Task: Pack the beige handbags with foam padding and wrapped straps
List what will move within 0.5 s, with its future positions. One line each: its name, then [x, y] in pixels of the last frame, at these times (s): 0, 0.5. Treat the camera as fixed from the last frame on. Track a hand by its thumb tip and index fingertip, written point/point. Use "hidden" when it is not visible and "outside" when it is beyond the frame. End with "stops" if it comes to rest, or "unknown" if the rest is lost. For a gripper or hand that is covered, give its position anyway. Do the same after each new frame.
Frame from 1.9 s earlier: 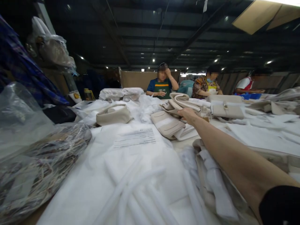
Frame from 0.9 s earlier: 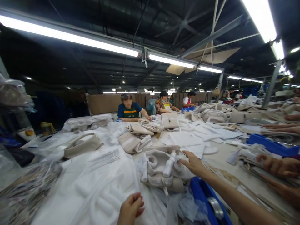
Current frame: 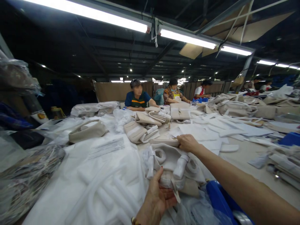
left hand: [161, 169]/[172, 181] [145, 177]/[157, 191]
right hand: [177, 145]/[178, 142] [179, 136]/[177, 136]

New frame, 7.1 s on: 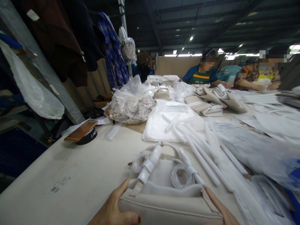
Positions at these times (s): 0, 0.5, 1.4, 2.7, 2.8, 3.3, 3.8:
beige handbag with wrapped straps: [169, 197] [168, 204] [170, 207] [165, 200] [166, 200] [164, 204] [163, 204]
left hand: [137, 218]/[142, 185] [152, 175]/[145, 163] [134, 186]/[134, 166] [139, 195]/[136, 184] [137, 196]/[138, 181] [187, 211]/[178, 192] [187, 212]/[177, 200]

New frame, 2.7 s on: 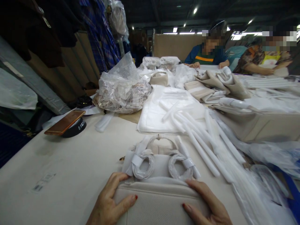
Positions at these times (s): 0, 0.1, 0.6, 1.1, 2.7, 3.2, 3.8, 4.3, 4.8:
beige handbag with wrapped straps: [160, 195] [161, 196] [159, 200] [157, 199] [160, 199] [158, 202] [159, 204] [157, 199] [155, 196]
left hand: [131, 192]/[129, 179] [129, 193]/[130, 177] [184, 206]/[175, 186] [183, 206]/[174, 194] [193, 210]/[173, 199] [192, 205]/[170, 193] outside/[168, 203] [172, 188]/[170, 197] [159, 182]/[167, 175]

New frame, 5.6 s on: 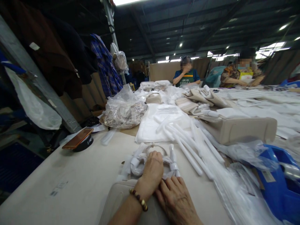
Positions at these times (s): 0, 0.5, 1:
beige handbag with wrapped straps: [143, 194] [153, 180] hidden
right hand: [159, 187]/[160, 191] [162, 188]/[168, 190] unknown

